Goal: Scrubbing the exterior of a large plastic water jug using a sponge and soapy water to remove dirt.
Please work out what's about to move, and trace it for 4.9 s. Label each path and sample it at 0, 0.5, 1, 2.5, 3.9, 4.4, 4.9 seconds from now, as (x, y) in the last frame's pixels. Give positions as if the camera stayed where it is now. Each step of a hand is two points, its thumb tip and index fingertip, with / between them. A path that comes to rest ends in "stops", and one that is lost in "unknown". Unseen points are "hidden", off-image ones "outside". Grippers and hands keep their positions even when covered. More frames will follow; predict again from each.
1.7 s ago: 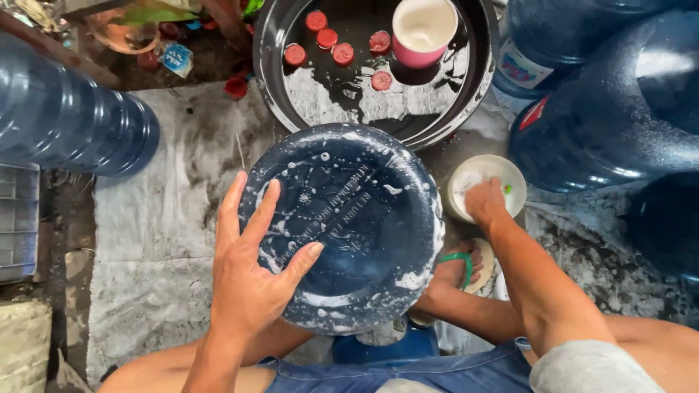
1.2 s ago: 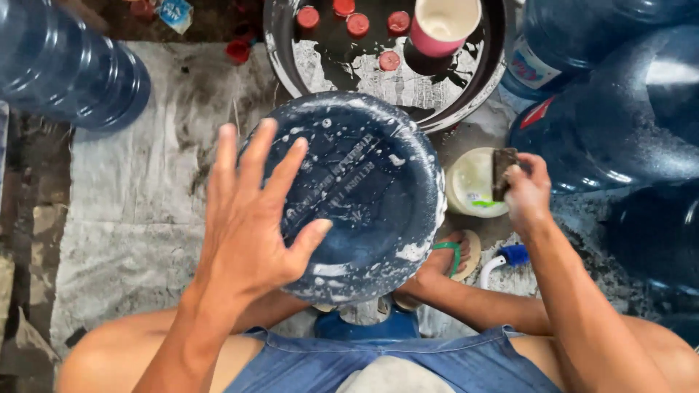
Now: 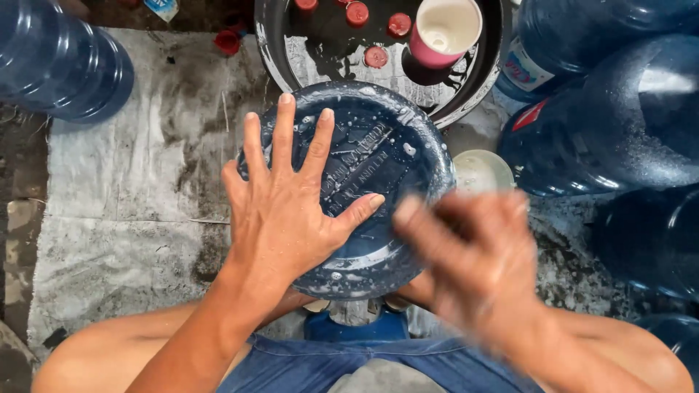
soapy blue water jug: (347, 191) (354, 208) (379, 211) (336, 185) (320, 202) (329, 197) (315, 179)
dark scrubbing sponge: (450, 222) (457, 196) (393, 197) (451, 213) (435, 204) (357, 302) (421, 226)
left hand: (376, 197)/(326, 108) (374, 202)/(338, 129) (313, 174)/(304, 126) (308, 169)/(251, 107) (356, 179)/(302, 93) (369, 159)/(318, 82) (347, 132)/(294, 69)
right hand: (388, 282)/(409, 201) (455, 202)/(417, 177) (405, 236)/(351, 185) (447, 225)/(470, 198) (438, 230)/(455, 193) (370, 339)/(342, 306) (427, 237)/(442, 220)

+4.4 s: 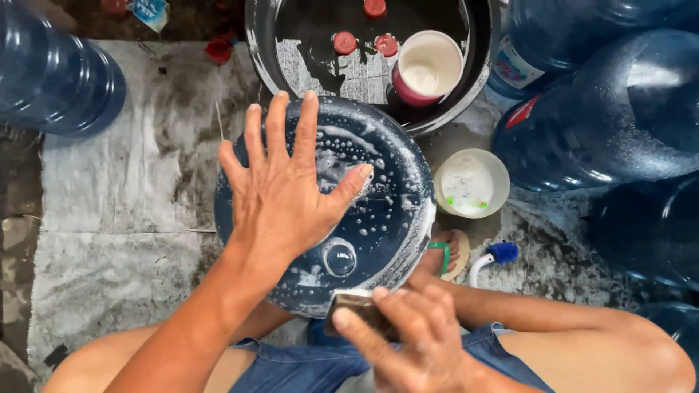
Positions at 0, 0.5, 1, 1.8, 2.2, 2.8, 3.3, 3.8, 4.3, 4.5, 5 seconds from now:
soapy blue water jug: (325, 207) (311, 190) (330, 197) (309, 215) (324, 205) (329, 216) (332, 226) (299, 213) (310, 207) (318, 210) (306, 210)
dark scrubbing sponge: (358, 312) (417, 232) (364, 285) (383, 308) (387, 300) (418, 258) (425, 234) (407, 248) (352, 320) (438, 200) (391, 301)
left hand: (363, 169)/(309, 95) (340, 143)/(284, 83) (369, 153)/(316, 89) (372, 197)/(367, 124) (393, 178)/(387, 115) (387, 205)/(411, 152) (387, 233)/(419, 184) (364, 199)/(343, 128) (380, 192)/(363, 124) (389, 216)/(391, 148) (367, 216)/(382, 157)
right hand: (372, 349)/(343, 316) (424, 241)/(438, 225) (355, 302)/(343, 269) (393, 339)/(388, 316) (395, 296)/(408, 282) (422, 285)/(408, 245) (398, 282)/(417, 213) (407, 263)/(427, 241) (359, 344)/(345, 331) (444, 223)/(454, 192) (394, 325)/(388, 301)

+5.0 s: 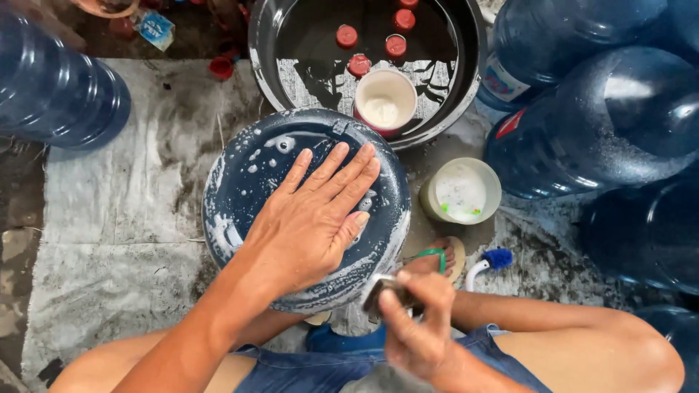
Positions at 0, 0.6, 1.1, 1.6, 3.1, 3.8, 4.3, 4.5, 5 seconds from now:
soapy blue water jug: (307, 211) (308, 220) (308, 222) (312, 222) (303, 234) (297, 218) (301, 228) (305, 235) (291, 241)
dark scrubbing sponge: (388, 296) (378, 287) (420, 205) (380, 299) (409, 193) (405, 235) (389, 234) (409, 220) (370, 244)
left hand: (364, 216)/(378, 161) (353, 214)/(361, 153) (352, 219)/(359, 160) (358, 249)/(390, 207) (351, 260)/(371, 203) (344, 234)/(366, 186) (344, 250)/(379, 216) (350, 256)/(384, 225) (334, 263)/(347, 201)
right hand: (391, 319)/(385, 295) (395, 334)/(358, 281) (429, 226)/(438, 194) (397, 350)/(373, 297) (420, 211)/(412, 182) (412, 248)/(422, 222) (405, 261)/(398, 228) (405, 246)/(420, 209) (385, 277)/(373, 236)

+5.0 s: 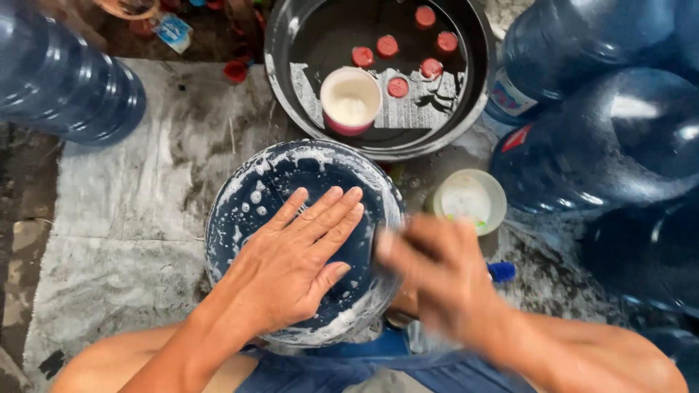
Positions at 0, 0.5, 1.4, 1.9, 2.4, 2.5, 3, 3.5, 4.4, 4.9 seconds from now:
soapy blue water jug: (306, 242) (301, 244) (299, 234) (309, 227) (314, 248) (314, 250) (316, 245) (321, 251) (301, 278) (277, 297)
dark scrubbing sponge: (383, 249) (400, 254) (397, 203) (476, 198) (458, 192) (461, 192) (367, 205) (352, 196) (458, 204) hidden
left hand: (346, 266)/(361, 207) (330, 270)/(358, 220) (336, 240)/(359, 191) (333, 226)/(353, 180) (296, 262)/(260, 164) (293, 266)/(256, 166) (312, 287)/(286, 178) (324, 324)/(318, 214) (300, 281)/(246, 174) (236, 359)/(205, 231)
right hand: (396, 281)/(387, 241) (416, 276)/(409, 244) (407, 233)/(408, 191) (478, 212)/(484, 193) (462, 206)/(457, 196) (459, 203)/(466, 184) (374, 216)/(371, 193) (366, 210)/(354, 185) (450, 214)/(452, 200) (383, 234)/(352, 241)

